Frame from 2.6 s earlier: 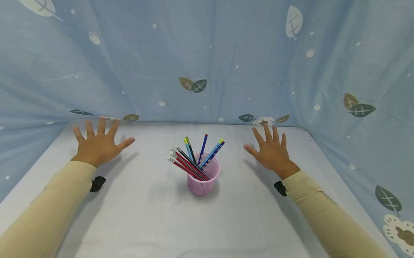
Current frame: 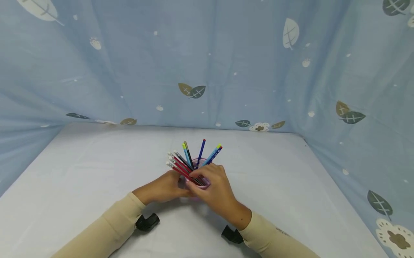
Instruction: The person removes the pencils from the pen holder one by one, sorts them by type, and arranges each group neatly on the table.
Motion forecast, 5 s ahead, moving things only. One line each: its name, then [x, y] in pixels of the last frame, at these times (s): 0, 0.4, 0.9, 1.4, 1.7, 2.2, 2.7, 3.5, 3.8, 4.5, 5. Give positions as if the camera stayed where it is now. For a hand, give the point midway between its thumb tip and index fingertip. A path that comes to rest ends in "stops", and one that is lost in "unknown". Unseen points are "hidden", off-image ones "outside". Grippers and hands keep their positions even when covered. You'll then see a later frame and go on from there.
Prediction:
red striped pencil with white eraser: [185, 175] [186, 177] [189, 177] [202, 169] [213, 168] [246, 162] [240, 151] [229, 160] [228, 164] [227, 174] [227, 175]
right hand: [186, 182] [186, 184] [187, 182] [199, 172] [210, 171] [239, 165] [239, 148] [226, 154] [226, 160] [224, 165] [222, 165]

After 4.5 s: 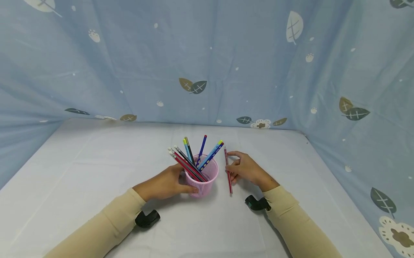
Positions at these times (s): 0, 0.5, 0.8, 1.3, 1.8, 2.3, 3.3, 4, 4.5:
right hand: [225, 162] [223, 163] [223, 163] [223, 163] [224, 157] [233, 144] [216, 149] [195, 153] [190, 160]

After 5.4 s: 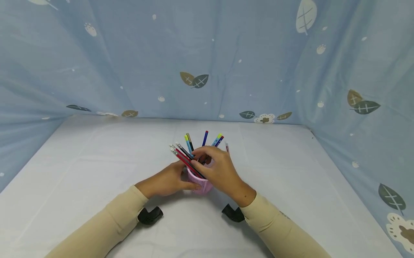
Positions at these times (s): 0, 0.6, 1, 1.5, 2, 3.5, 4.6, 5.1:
dark blue striped pencil with white eraser: [193, 159] [192, 160] [193, 161] [194, 159] [198, 154] [248, 128] [234, 140] [231, 150]
right hand: [190, 160] [189, 162] [189, 163] [190, 162] [196, 155] [250, 119] [235, 128] [230, 140]

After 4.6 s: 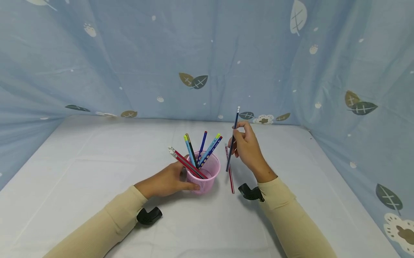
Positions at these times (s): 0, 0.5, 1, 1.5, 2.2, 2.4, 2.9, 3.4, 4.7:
dark blue striped pencil with white eraser: [233, 140] [230, 150] [230, 157] [232, 162] [232, 166] stops
right hand: [233, 128] [229, 140] [228, 147] [229, 151] [228, 155] [228, 156] [227, 155] [235, 137] [185, 168]

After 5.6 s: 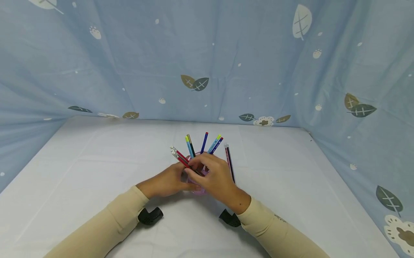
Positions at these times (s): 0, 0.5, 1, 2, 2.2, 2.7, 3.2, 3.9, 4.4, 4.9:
red striped pencil with white eraser: [188, 165] [188, 165] [191, 164] [222, 148] [227, 144] [234, 150] [236, 150] [236, 154] [237, 157] [236, 162]
right hand: [186, 170] [186, 170] [188, 167] [222, 142] [227, 139] [234, 142] [236, 142] [233, 140] [234, 145] [232, 153]

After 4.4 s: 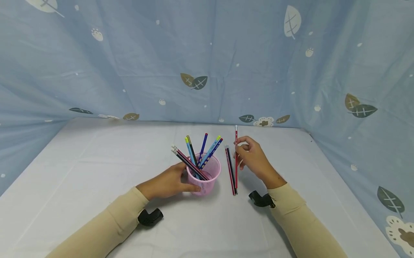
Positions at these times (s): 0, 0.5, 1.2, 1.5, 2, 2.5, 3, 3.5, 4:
red striped pencil with white eraser: [236, 158] [235, 163] [235, 169] stops
right hand: [234, 145] [232, 154] [231, 159] [230, 159] [230, 159] [229, 158] [226, 150] [217, 154] [207, 161]

